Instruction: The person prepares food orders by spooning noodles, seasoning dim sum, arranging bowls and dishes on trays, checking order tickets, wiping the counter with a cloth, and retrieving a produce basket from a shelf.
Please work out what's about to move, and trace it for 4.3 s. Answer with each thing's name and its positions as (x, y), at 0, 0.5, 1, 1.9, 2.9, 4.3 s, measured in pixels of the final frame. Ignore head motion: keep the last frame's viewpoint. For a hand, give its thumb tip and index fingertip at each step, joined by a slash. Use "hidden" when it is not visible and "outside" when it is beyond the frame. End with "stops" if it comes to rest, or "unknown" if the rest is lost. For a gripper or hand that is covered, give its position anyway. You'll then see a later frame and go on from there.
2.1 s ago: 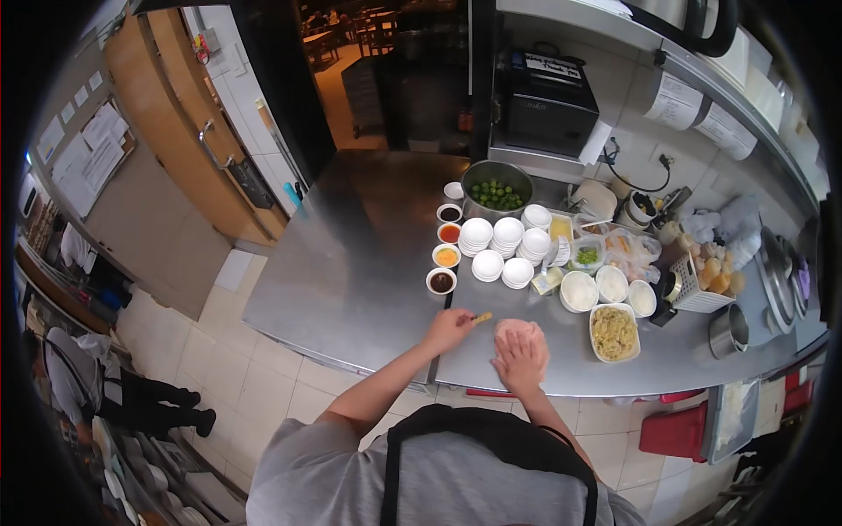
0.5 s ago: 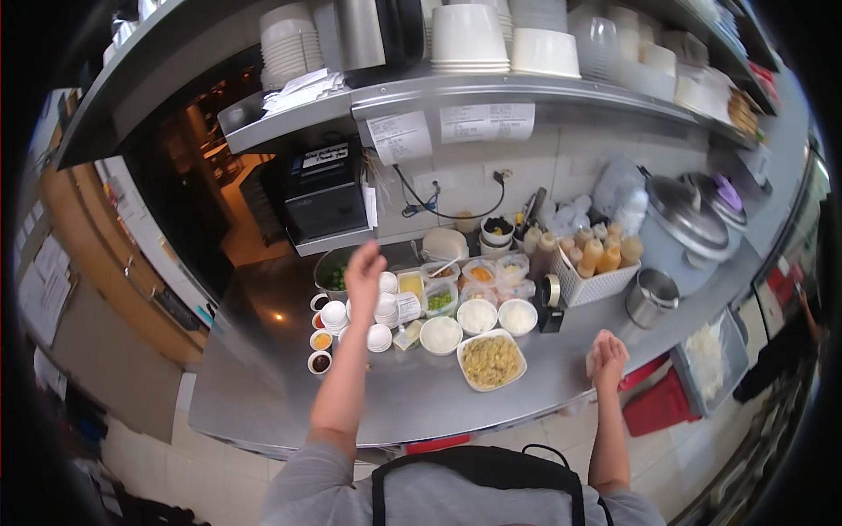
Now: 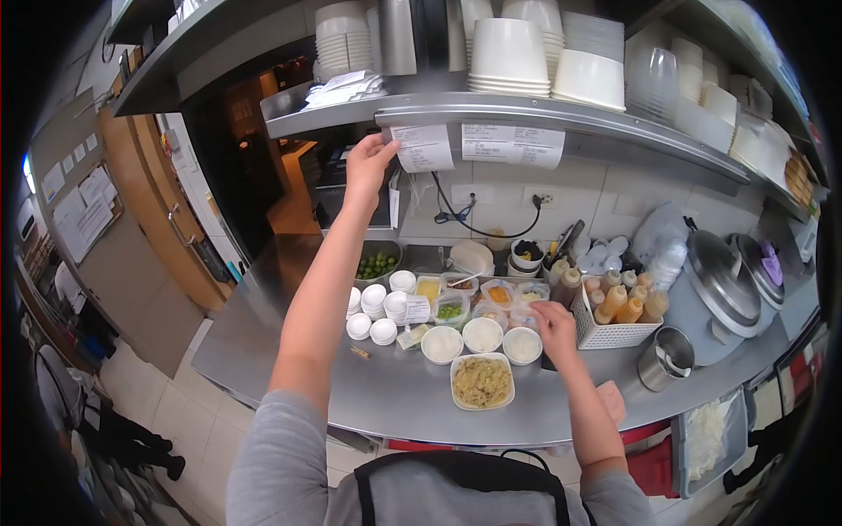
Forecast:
pink cleaning cloth: (610, 401) (610, 401) (610, 401) (610, 401) (556, 427) (650, 401)
white printed order ticket: (488, 143) (488, 143) (463, 150) (460, 142) stops
white printed order ticket: (539, 147) (539, 147) (539, 147) (505, 163) (506, 148) (506, 148)
left hand: (397, 138)/(397, 133) (396, 134)/(395, 129) (396, 136)/(397, 133) (396, 139)/(396, 134) (392, 134)/(393, 131) (376, 132)/(378, 129)
right hand: (538, 310)/(535, 303) (480, 163)/(479, 155) (460, 169)/(466, 170) (509, 186)/(515, 185) (563, 427)/(562, 423) (645, 397)/(662, 395)

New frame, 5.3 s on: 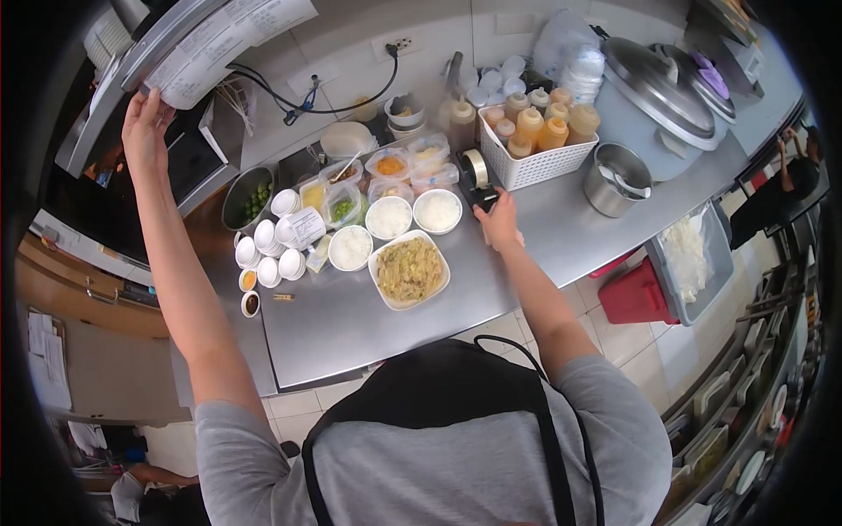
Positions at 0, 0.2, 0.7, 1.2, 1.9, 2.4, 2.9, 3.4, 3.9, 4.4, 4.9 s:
pink cleaning cloth: (516, 238) (534, 231) (569, 218) (470, 295) (496, 283) (413, 307) (328, 328) (303, 317) (357, 354) (473, 292) (478, 270)
long white order ticket: (303, 227) (303, 227) (303, 227) (303, 227) (303, 227) (303, 227) (303, 227) (303, 227) (303, 227) (255, 238) (177, 99)
left hand: (154, 85)/(157, 87) (154, 84)/(158, 85) (154, 86)/(158, 84) (150, 89)/(159, 86) (390, 296)/(390, 287) (409, 328)/(408, 323) (343, 345)/(341, 340) (279, 348)/(278, 345) (270, 309)/(267, 295) (238, 250)/(233, 236) (163, 116)/(166, 99)
right hand: (478, 206)/(500, 186) (484, 208)/(501, 198) (558, 204)/(573, 193) (474, 299)/(468, 284) (484, 289)/(490, 257) (414, 350)/(397, 335) (342, 337)/(328, 316) (313, 307)/(306, 283) (377, 362)/(364, 343) (471, 272)/(481, 252) (475, 253)/(485, 234)

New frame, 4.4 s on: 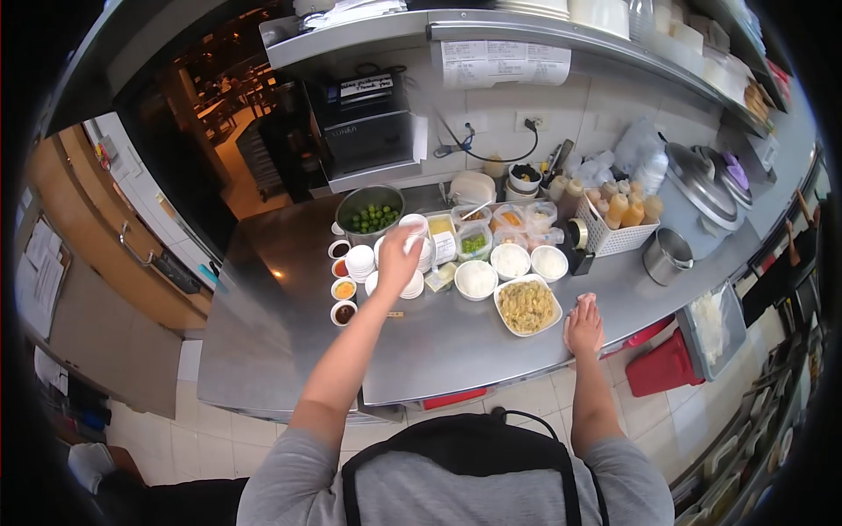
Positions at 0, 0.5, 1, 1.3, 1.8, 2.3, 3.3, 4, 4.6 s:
pink cleaning cloth: (583, 323) (586, 308) (586, 292) (588, 293) (585, 300) (557, 254) (527, 286) (511, 346) (444, 327)
wooden clothespin: (396, 314) (396, 314) (396, 314) (396, 314) (396, 314) (396, 314) (396, 314) (396, 314) (388, 340)
long white order ticket: (416, 239) (425, 78) (465, 73) stops
left hand: (420, 239)/(419, 224) (441, 82)/(440, 70) (453, 85)/(451, 82) (440, 82)/(451, 81) (464, 154)/(454, 110) (558, 246)/(549, 210) (532, 319)/(513, 284) (460, 343)/(461, 334) (385, 343)/(389, 335)
right hand: (574, 312)/(584, 296) (578, 298)/(586, 284) (580, 289)/(587, 277) (581, 289)/(587, 276) (587, 295)/(586, 286) (557, 246)/(548, 238) (542, 272)/(521, 271) (506, 331)/(504, 334) (427, 331)/(424, 306)

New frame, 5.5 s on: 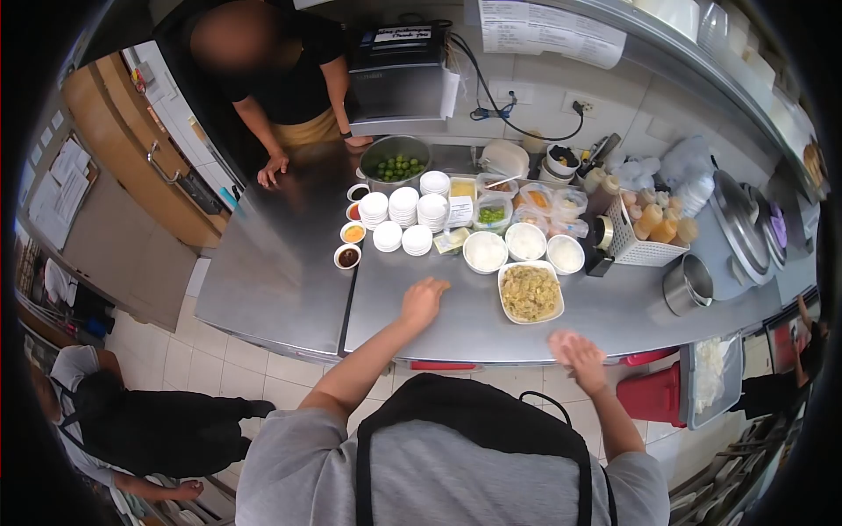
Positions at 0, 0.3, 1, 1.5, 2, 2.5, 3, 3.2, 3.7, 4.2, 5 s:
pink cleaning cloth: (571, 347) (649, 362) (611, 304) (611, 302) (613, 306) (614, 303) (566, 335) (552, 354) (652, 307) (601, 315) (518, 343)
wooden clothespin: (442, 285) (444, 287) (447, 289) (447, 289) (447, 289) (447, 289) (447, 289) (447, 289) (450, 289) (450, 289) (403, 318)
left hand: (439, 291)/(444, 283) (449, 282)/(450, 268) (478, 47)/(464, 47) (481, 31)/(468, 28) (528, 50)/(520, 39) (519, 65)/(510, 55) (435, 274)/(423, 245) (450, 284)/(440, 257) (452, 295)/(445, 263) (458, 292)/(455, 276) (407, 318)/(406, 312)
right hand: (574, 368)/(566, 342) (648, 369)/(658, 355) (601, 296)/(618, 286) (601, 296)/(618, 286) (603, 296)/(618, 287) (603, 296)/(617, 285) (565, 343)/(563, 329) (563, 355)/(555, 349) (647, 296)/(662, 291) (595, 325)/(605, 302) (519, 354)/(512, 340)

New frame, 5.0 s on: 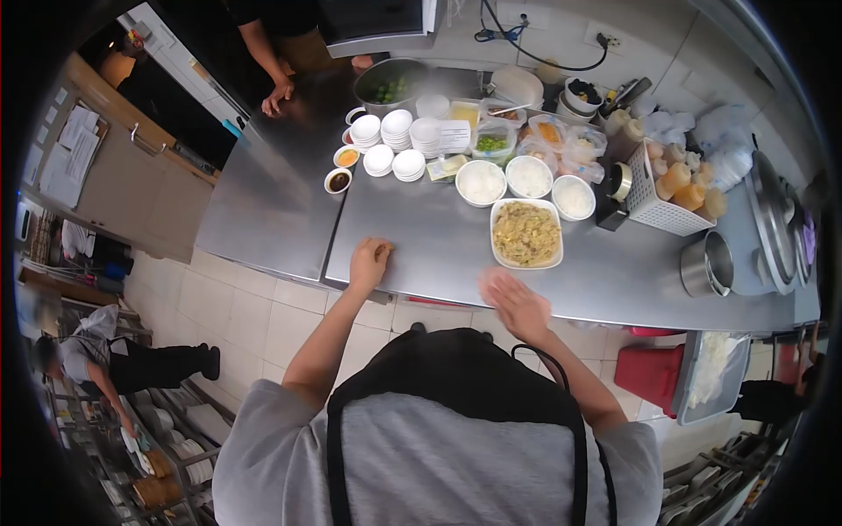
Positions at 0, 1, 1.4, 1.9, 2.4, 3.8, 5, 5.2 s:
pink cleaning cloth: (503, 289) (475, 283) (640, 293) (663, 255) (587, 303) (328, 252) (232, 229) (254, 196)
wooden clothespin: (385, 247) (402, 207) hidden hidden hidden hidden hidden hidden
left hand: (385, 248)/(385, 241) (401, 210)/(402, 198) (460, 222)/(462, 210) (487, 244)/(486, 232) (446, 316)/(442, 306) (322, 392)/(323, 393) (264, 377)/(265, 377) (253, 393)/(255, 395)
right hand: (502, 302)/(495, 285) (469, 306)/(468, 278) (642, 282)/(659, 271) (672, 241)/(677, 237) (579, 298)/(591, 271) (307, 256)/(299, 229) (219, 230)/(217, 216) (235, 198)/(239, 186)

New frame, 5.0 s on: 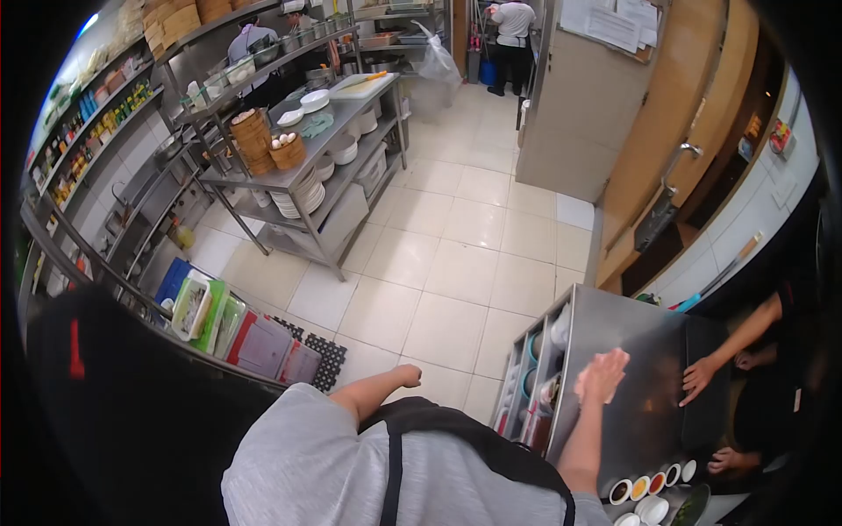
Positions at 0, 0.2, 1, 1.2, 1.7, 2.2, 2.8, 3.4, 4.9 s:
pink cleaning cloth: (600, 375) (627, 391) (623, 307) (631, 304) hidden hidden hidden hidden hidden
left hand: (418, 382)/(416, 377) (395, 356)/(392, 352) (419, 280)/(415, 281) (426, 267)/(422, 266) (363, 272)/(356, 275) (376, 219)/(375, 223) (371, 227)/(366, 231) (406, 204)/(401, 206) (395, 155)/(391, 160)
right hand: (601, 356)/(615, 348) (630, 364)/(640, 364) (626, 286)/(639, 286) (638, 289)/(650, 290) (611, 283)/(615, 285) (553, 255)/(552, 260) (531, 220)/(533, 224) (509, 186)/(512, 189) (489, 153)/(493, 157)

